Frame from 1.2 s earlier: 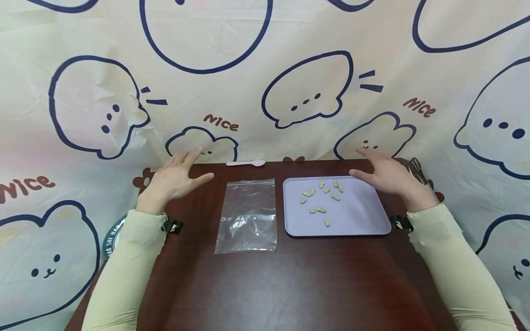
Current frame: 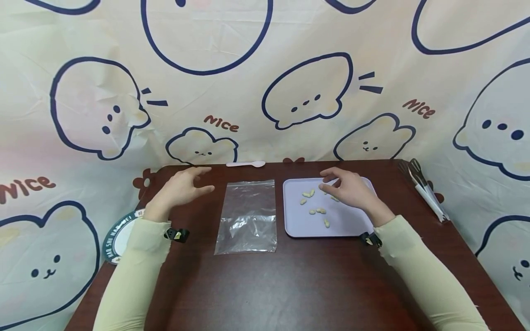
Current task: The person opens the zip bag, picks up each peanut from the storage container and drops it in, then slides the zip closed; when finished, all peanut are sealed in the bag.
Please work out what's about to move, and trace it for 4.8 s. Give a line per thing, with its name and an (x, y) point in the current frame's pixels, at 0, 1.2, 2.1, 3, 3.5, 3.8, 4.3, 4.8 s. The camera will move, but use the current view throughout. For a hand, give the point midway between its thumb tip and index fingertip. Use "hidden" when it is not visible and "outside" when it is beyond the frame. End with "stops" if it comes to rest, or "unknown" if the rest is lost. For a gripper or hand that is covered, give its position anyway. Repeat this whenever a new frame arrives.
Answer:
left hand: (206, 179) (217, 191) (222, 199) (232, 209) (231, 213) (230, 211) (224, 206) (224, 202)
right hand: (315, 181) (277, 205) (269, 211) (266, 218) (265, 218) (266, 216) (269, 211) (277, 201)

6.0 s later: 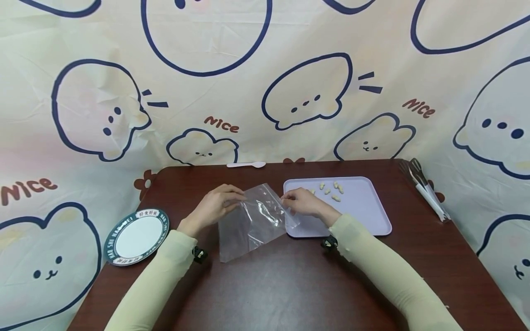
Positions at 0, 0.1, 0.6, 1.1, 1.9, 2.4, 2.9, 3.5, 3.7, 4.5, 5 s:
clear plastic zip bag: (252, 222) (252, 222) (254, 221) (254, 221) (251, 221) (250, 219) (247, 216) (247, 215) (246, 214) stops
left hand: (237, 203) (238, 204) (239, 205) (239, 205) (244, 204) (257, 209) (268, 212) (271, 213) (270, 213) (267, 209) (266, 210)

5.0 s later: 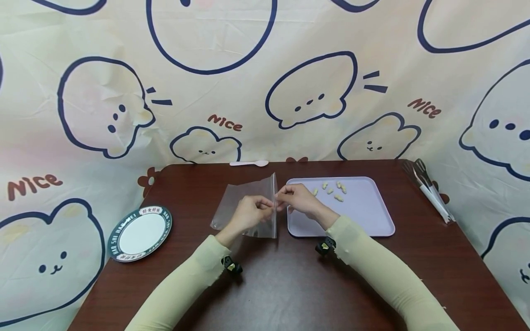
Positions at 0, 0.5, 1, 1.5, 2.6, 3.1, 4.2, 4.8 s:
clear plastic zip bag: (247, 210) (247, 211) (246, 212) (246, 213) (252, 214) (250, 214) (255, 217) (254, 218)
left hand: (269, 209) (272, 209) (269, 209) (269, 208) (249, 203) (237, 200) (255, 202) (257, 203)
right hand: (270, 198) (271, 201) (270, 202) (268, 203) (278, 203) (284, 204) (280, 203) (278, 203)

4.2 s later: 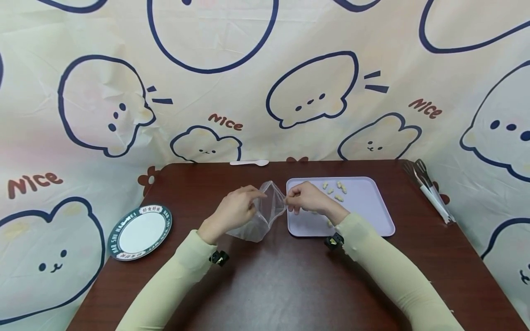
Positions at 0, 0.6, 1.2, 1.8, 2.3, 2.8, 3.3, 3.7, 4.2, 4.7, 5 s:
left hand: (255, 202) (257, 203) (259, 202) (267, 209) (271, 207) (270, 204) stops
right hand: (280, 203) (278, 203) (276, 204) (275, 204) (275, 203) (279, 201) (295, 198) (310, 201) (321, 205) (321, 210) (320, 211)

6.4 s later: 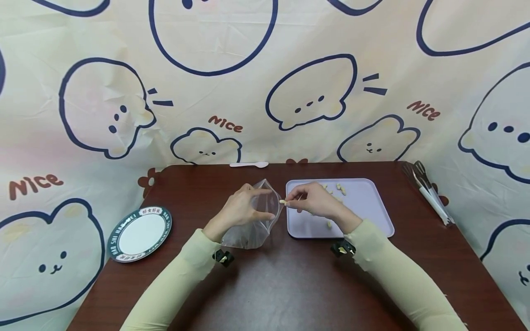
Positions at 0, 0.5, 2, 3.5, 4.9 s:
peanut in shell: (282, 201) (275, 204) hidden (233, 234) (235, 228)
right hand: (281, 204) (273, 207) (290, 197) (310, 209) (306, 209)

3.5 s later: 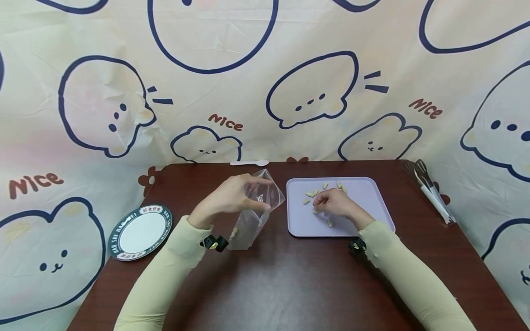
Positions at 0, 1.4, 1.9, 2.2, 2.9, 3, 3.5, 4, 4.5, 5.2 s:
peanut in shell: (315, 211) (310, 208) (300, 197) (294, 194) (281, 198) (277, 201) (238, 223) stops
right hand: (310, 208) (307, 208) (295, 199) (289, 197) (276, 199) (276, 199) (285, 198) (301, 206) (316, 213) (323, 221)

